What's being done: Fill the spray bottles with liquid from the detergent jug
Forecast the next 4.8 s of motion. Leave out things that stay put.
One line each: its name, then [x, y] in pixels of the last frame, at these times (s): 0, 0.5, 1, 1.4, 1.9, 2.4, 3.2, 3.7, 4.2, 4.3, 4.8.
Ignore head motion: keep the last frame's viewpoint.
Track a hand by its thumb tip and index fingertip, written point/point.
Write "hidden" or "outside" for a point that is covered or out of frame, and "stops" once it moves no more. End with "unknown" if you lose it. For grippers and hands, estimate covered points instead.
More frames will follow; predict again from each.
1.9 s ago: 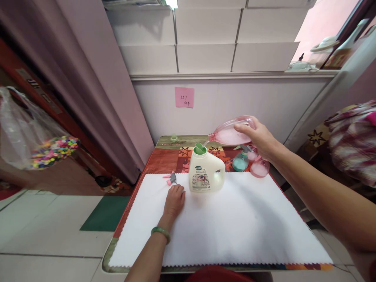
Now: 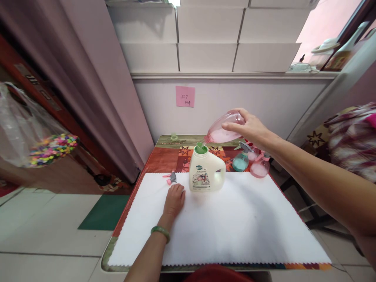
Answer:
translucent pink spray bottle body: [225, 128] [219, 127] [213, 126] [208, 128] [206, 128] [205, 129] [243, 166] [255, 201] [227, 212] [231, 218] [232, 230]
pink and grey spray head: [172, 178] [172, 178] [172, 178] [172, 178] [172, 178] [172, 178] [172, 178] [173, 178] [163, 178] [162, 179] [170, 190]
left hand: [183, 191]/[185, 191] [183, 191]/[185, 191] [183, 191]/[185, 191] [183, 191]/[185, 191] [183, 191]/[185, 191] [183, 191]/[185, 191] [180, 188]/[182, 186] [172, 183]/[173, 181] [167, 182]/[165, 180] [166, 185]/[163, 182] [174, 198]/[174, 189]
right hand: [222, 126]/[227, 115] [214, 126]/[219, 111] [207, 131]/[209, 111] [202, 134]/[204, 112] [199, 136]/[202, 113] [198, 138]/[200, 114] [253, 159]/[240, 162] [268, 194]/[252, 194] [241, 216]/[236, 200] [242, 226]/[241, 203] [241, 243]/[243, 214]

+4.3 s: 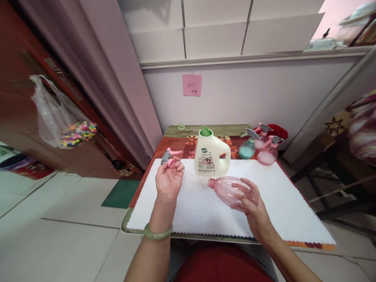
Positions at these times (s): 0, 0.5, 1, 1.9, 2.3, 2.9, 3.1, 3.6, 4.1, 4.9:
translucent pink spray bottle body: [231, 192] [232, 204] [230, 205] [229, 202] [226, 200] [228, 202] [229, 205] [222, 208] [224, 210] [217, 204]
pink and grey spray head: [169, 157] [176, 166] [193, 178] [194, 178] [192, 177] [197, 179] [197, 175] [192, 176] [193, 182] [200, 169]
left hand: [172, 162]/[170, 158] [179, 172]/[179, 164] [195, 178]/[201, 176] [196, 178]/[199, 174] [198, 180]/[200, 175] [203, 183]/[207, 180] [200, 184]/[208, 179] [197, 184]/[203, 181] [200, 189]/[206, 181] [213, 196]/[208, 187]
right hand: [241, 197]/[243, 180] [239, 210]/[244, 190] [220, 216]/[238, 191] [220, 209]/[238, 195] [217, 209]/[236, 191] [218, 211]/[240, 202] [223, 217]/[237, 188] [242, 195]/[218, 190] [232, 191]/[212, 216] [209, 216]/[220, 191]

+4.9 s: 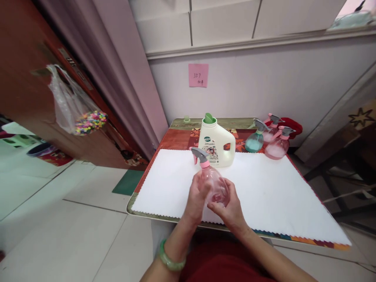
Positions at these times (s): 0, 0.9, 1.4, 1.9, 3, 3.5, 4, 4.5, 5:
translucent pink spray bottle body: [215, 188] [162, 159] [165, 159] [167, 159] [164, 158] stops
pink and grey spray head: [200, 155] [172, 153] [178, 154] [183, 155] stops
translucent pink spray bottle body: [277, 148] [277, 148] [279, 146] hidden [244, 178] [238, 188] [234, 187] [236, 187] [229, 192]
pink and grey spray head: [286, 131] [286, 131] [287, 130] hidden [221, 147] [221, 147] [217, 151] [207, 150] [212, 151]
left hand: [211, 181]/[208, 174] [174, 159]/[162, 159] unknown
right hand: [208, 202]/[221, 180] [267, 174]/[266, 173] [270, 151]/[289, 149] unknown

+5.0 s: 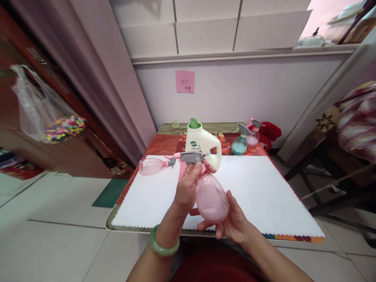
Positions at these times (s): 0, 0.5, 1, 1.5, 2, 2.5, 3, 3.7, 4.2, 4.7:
translucent pink spray bottle body: [211, 198] [216, 192] [233, 137] [221, 122] [220, 120] [220, 116] [222, 113] [223, 110] [224, 108] [224, 106]
pink and grey spray head: [190, 158] [137, 155] [147, 179] [147, 176] [147, 176] [149, 176] stops
left hand: [200, 162]/[207, 164] [146, 150]/[159, 148] [149, 173]/[158, 173] [153, 174]/[157, 171] [151, 174]/[156, 173] [153, 174]/[158, 174] stops
right hand: [228, 189]/[200, 199] [219, 201]/[216, 183] [237, 141]/[237, 131] [224, 120]/[226, 114] [222, 120]/[225, 111] [222, 116]/[225, 107] [223, 112]/[227, 103] [224, 109]/[229, 100] [224, 108]/[229, 97] [224, 108]/[229, 95]

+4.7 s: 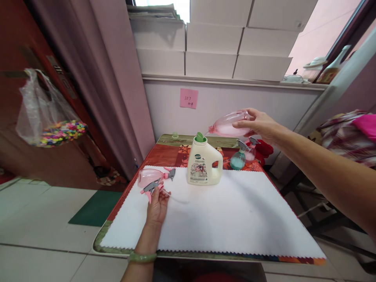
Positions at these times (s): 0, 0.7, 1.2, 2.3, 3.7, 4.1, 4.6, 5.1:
translucent pink spray bottle body: [231, 124] [228, 123] [225, 122] [213, 119] [225, 170] [226, 201] [215, 198] [219, 198]
pink and grey spray head: [151, 186] [151, 187] [151, 186] [151, 187] [159, 183] [159, 169] [178, 172] [184, 175]
left hand: [157, 185]/[161, 186] [158, 185]/[162, 184] [158, 185]/[161, 184] [158, 185]/[161, 186] [162, 181]/[167, 181] [164, 167]/[169, 166] [184, 170]/[188, 171] [192, 175]/[197, 175]
right hand: [232, 125]/[235, 115] [227, 124]/[230, 113] [223, 125]/[226, 112] [210, 125]/[209, 109] [237, 168]/[225, 168] [235, 205]/[230, 190] [221, 204]/[221, 189] [211, 211]/[231, 190]

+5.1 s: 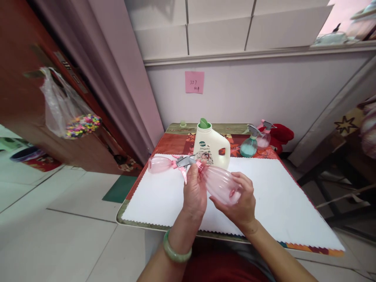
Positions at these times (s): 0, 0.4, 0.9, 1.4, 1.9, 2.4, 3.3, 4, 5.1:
translucent pink spray bottle body: [159, 164] [159, 164] [159, 164] [159, 164] [159, 164] [159, 164] [159, 164] [172, 152] [173, 147]
pink and grey spray head: [178, 160] [178, 160] [178, 160] [178, 160] [178, 160] [178, 160] [178, 160] [186, 152] [188, 147]
translucent pink spray bottle body: [222, 185] [216, 191] [214, 184] [209, 188] [205, 193] [165, 163] [172, 145] [173, 141] [173, 141]
pink and grey spray head: [185, 162] [186, 163] [180, 163] [181, 158] [182, 161] [152, 140] [188, 143] stops
left hand: [193, 162]/[199, 162] [195, 167]/[202, 163] [187, 166]/[193, 164] [185, 166]/[190, 165] [183, 169]/[191, 166] [175, 164]/[159, 153] [174, 153]/[172, 141] [169, 158]/[175, 147] [157, 175]/[151, 169]
right hand: [213, 197]/[233, 178] [230, 175]/[209, 189] [211, 198]/[220, 180] [207, 205]/[218, 178] [219, 182]/[198, 205] [215, 189]/[216, 188] [215, 190]/[220, 190] [213, 193]/[218, 190] [246, 149]/[261, 147]

